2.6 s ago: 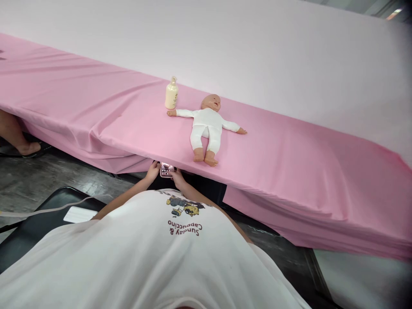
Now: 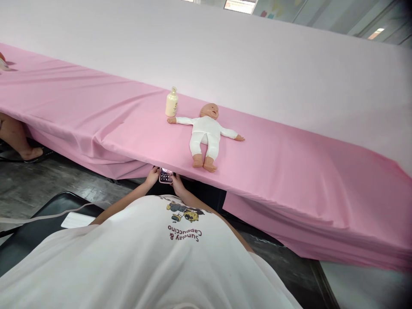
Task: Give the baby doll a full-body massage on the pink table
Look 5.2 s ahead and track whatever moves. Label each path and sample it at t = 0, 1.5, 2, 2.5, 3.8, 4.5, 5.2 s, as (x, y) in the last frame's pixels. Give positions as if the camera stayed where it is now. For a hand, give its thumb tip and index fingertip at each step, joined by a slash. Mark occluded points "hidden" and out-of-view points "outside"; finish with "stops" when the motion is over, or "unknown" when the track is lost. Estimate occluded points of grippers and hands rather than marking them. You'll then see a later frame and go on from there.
right hand: (170, 176)/(171, 170) (164, 183)/(161, 180) (164, 182)/(161, 179) (179, 170)/(172, 169) (214, 107)/(215, 105) stops

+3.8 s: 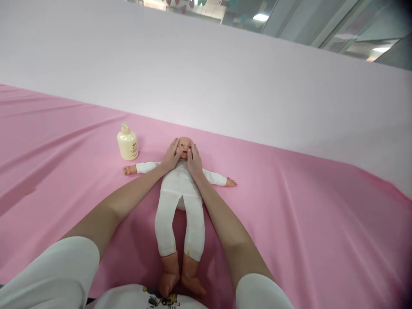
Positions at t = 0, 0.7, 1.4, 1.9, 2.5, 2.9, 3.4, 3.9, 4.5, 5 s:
left hand: (184, 149)/(182, 139) (184, 148)/(186, 141) (184, 148)/(186, 141) (184, 148)/(185, 141) (184, 146)/(187, 140) (185, 145)/(183, 139) (186, 146)/(187, 140) (184, 145)/(185, 137) (181, 144)/(183, 137) (177, 143)/(179, 137)

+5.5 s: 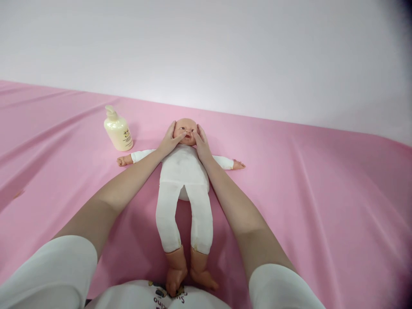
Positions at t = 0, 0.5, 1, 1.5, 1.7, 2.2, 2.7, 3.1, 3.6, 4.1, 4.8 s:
left hand: (186, 133)/(176, 119) (177, 126)/(176, 118) (184, 132)/(177, 119) (180, 129)/(177, 119) (177, 127)/(176, 119) (186, 136)/(176, 119) (184, 134)/(177, 119) (184, 131)/(177, 119) (175, 125)/(177, 120) (188, 140)/(177, 119) (179, 134)/(178, 119)
right hand: (194, 129)/(196, 122) (192, 130)/(196, 122) (194, 129)/(197, 122) (199, 129)/(198, 122) (199, 129)/(197, 122) (188, 135)/(197, 121) (194, 133)/(198, 122) (196, 134)/(198, 123) (197, 131)/(198, 123) (196, 135)/(198, 123) (192, 139)/(197, 123)

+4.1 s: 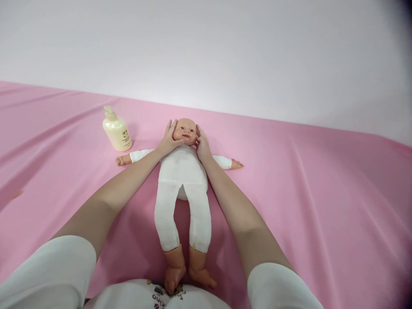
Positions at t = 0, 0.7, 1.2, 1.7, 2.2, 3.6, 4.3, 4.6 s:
left hand: (187, 140)/(176, 119) (178, 134)/(177, 119) (181, 131)/(177, 119) (187, 140)/(177, 119) (186, 138)/(177, 119) (179, 129)/(177, 119) (176, 128)/(176, 119) (174, 138)/(176, 120)
right hand: (195, 135)/(196, 123) (191, 139)/(196, 123) (194, 132)/(196, 123) (184, 138)/(197, 122) (186, 138)/(196, 122) unknown

